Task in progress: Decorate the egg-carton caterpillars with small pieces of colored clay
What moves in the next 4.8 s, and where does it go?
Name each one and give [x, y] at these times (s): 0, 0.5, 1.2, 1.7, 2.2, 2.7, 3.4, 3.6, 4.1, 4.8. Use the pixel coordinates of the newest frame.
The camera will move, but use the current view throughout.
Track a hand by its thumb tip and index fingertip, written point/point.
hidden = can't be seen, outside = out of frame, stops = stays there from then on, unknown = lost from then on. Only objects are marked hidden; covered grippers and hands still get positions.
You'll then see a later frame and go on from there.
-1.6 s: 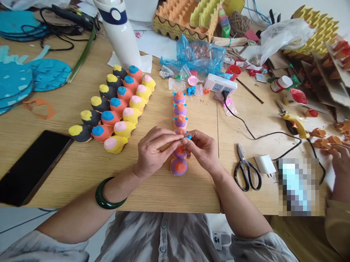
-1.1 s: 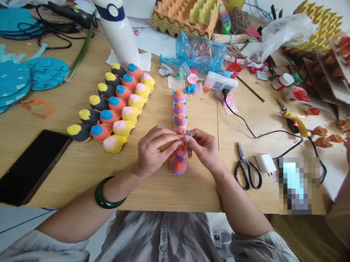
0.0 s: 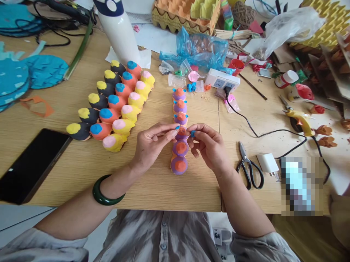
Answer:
small blue clay bit: [178, 128] [179, 129] [181, 131] [180, 132] [180, 131] [180, 131] [180, 133] stops
left hand: [179, 132]/[179, 126] [180, 133]/[176, 134] [176, 133]/[181, 130] [176, 133]/[181, 130] [176, 133]/[181, 130] [176, 134]/[181, 130] [176, 134]/[180, 130] [176, 135]/[181, 132] [181, 134]/[183, 134] [180, 132]/[179, 135]
right hand: [192, 131]/[190, 132] [187, 129]/[188, 138] [185, 132]/[183, 126] [187, 134]/[180, 131] [190, 134]/[180, 129] [190, 136]/[179, 133] [188, 136]/[180, 131] [185, 137]/[178, 134] [185, 136]/[183, 137] [183, 135]/[181, 134]

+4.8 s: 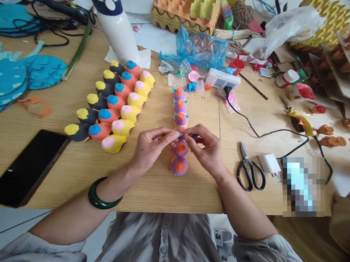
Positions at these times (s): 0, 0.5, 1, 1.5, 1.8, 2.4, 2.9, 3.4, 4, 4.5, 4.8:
blue clay lump: [195, 136] [196, 139] [195, 139] hidden hidden hidden hidden hidden hidden [203, 123] [200, 125]
small blue clay bit: [180, 135] [182, 136] [182, 135] [174, 130] hidden hidden hidden hidden [176, 128] stops
left hand: [180, 132]/[180, 135] [179, 132]/[180, 140] [183, 135]/[181, 135] [176, 130]/[174, 135] [179, 129]/[177, 133] [181, 128]/[176, 132] [178, 128]/[175, 132] [181, 128]/[176, 132] [180, 138]/[178, 124] stops
right hand: [183, 136]/[181, 134] [182, 137]/[183, 138] [182, 136]/[182, 135] [198, 120]/[193, 124] [197, 122]/[192, 125] [197, 122]/[191, 125] [197, 122]/[191, 125] [195, 122]/[189, 126] [193, 128]/[189, 137] [200, 125]/[200, 119] [201, 120]/[198, 122]

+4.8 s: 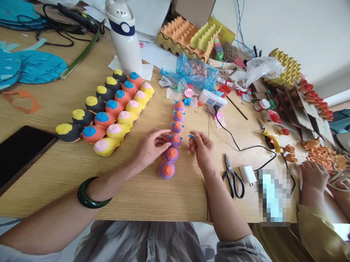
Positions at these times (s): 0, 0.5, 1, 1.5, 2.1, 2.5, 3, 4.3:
blue clay lump: [191, 136] [185, 141] [177, 147] [177, 148] [177, 149] hidden hidden [181, 145]
left hand: [172, 143]/[173, 132] [174, 146]/[179, 139] [176, 148]/[179, 143] [176, 150]/[179, 146] [178, 150]/[178, 142] [175, 148]/[178, 144] [174, 147]/[179, 147] [173, 142]/[174, 143]
right hand: [193, 131]/[190, 133] [188, 137]/[184, 143] [179, 143]/[179, 152] [179, 144]/[177, 150] [179, 143]/[178, 151] [177, 145]/[176, 151] [176, 145]/[176, 152] [186, 138]/[180, 142]

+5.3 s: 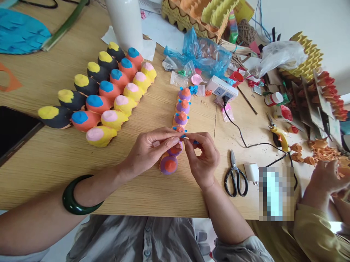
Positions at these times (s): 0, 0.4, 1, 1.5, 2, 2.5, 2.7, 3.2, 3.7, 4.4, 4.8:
left hand: [181, 138]/[187, 138] [181, 143]/[190, 139] [180, 141]/[187, 139] [178, 140]/[186, 134] [175, 139]/[190, 132] [171, 137]/[188, 129] [171, 137]/[188, 129] [175, 138]/[188, 131] [176, 136]/[179, 137] [179, 136]/[173, 140] [180, 133]/[171, 150]
right hand: [186, 139]/[184, 138] [186, 140]/[187, 133] [184, 142]/[182, 139] [186, 141]/[185, 134] [184, 140]/[179, 131] [184, 139]/[179, 135] [184, 139]/[179, 135] [184, 136]/[181, 142] [183, 139]/[176, 139] [184, 137]/[177, 137] [180, 141]/[175, 134]

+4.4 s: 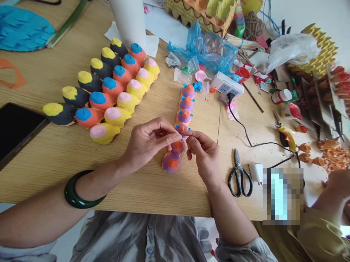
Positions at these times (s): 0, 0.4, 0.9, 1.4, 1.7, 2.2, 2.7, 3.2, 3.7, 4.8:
small blue clay bit: hidden hidden [183, 138] [183, 136] [184, 137] [182, 135] [179, 136] [177, 136] [174, 137] hidden
left hand: [182, 134]/[176, 138] [183, 131]/[174, 149] [181, 130]/[176, 147] [183, 135]/[179, 144] [182, 134]/[180, 146] [181, 134]/[182, 139] [181, 135]/[179, 140] [180, 131]/[181, 137] [175, 135]/[171, 137] [178, 144]/[171, 145]
right hand: [188, 135]/[180, 135] [183, 140]/[179, 132] [183, 138]/[183, 139] [184, 137]/[180, 134] [183, 137]/[182, 138] [184, 140]/[180, 139] [187, 138]/[182, 133] [188, 136]/[186, 139] [196, 130]/[189, 132] [196, 125]/[191, 130]

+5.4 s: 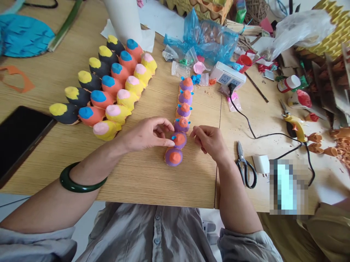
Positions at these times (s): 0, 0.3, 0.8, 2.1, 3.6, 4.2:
blue clay lump: hidden hidden hidden [183, 128] [185, 133] [173, 128]
left hand: [177, 144]/[173, 133] [179, 136]/[174, 128] [175, 121]/[174, 124] [185, 132]/[185, 128] [186, 128]/[180, 136] [186, 127]/[180, 134]
right hand: [190, 125]/[191, 138] [189, 128]/[186, 135] [205, 117]/[200, 114] [186, 133]/[184, 127] [182, 137]/[178, 130] [183, 135]/[178, 132]

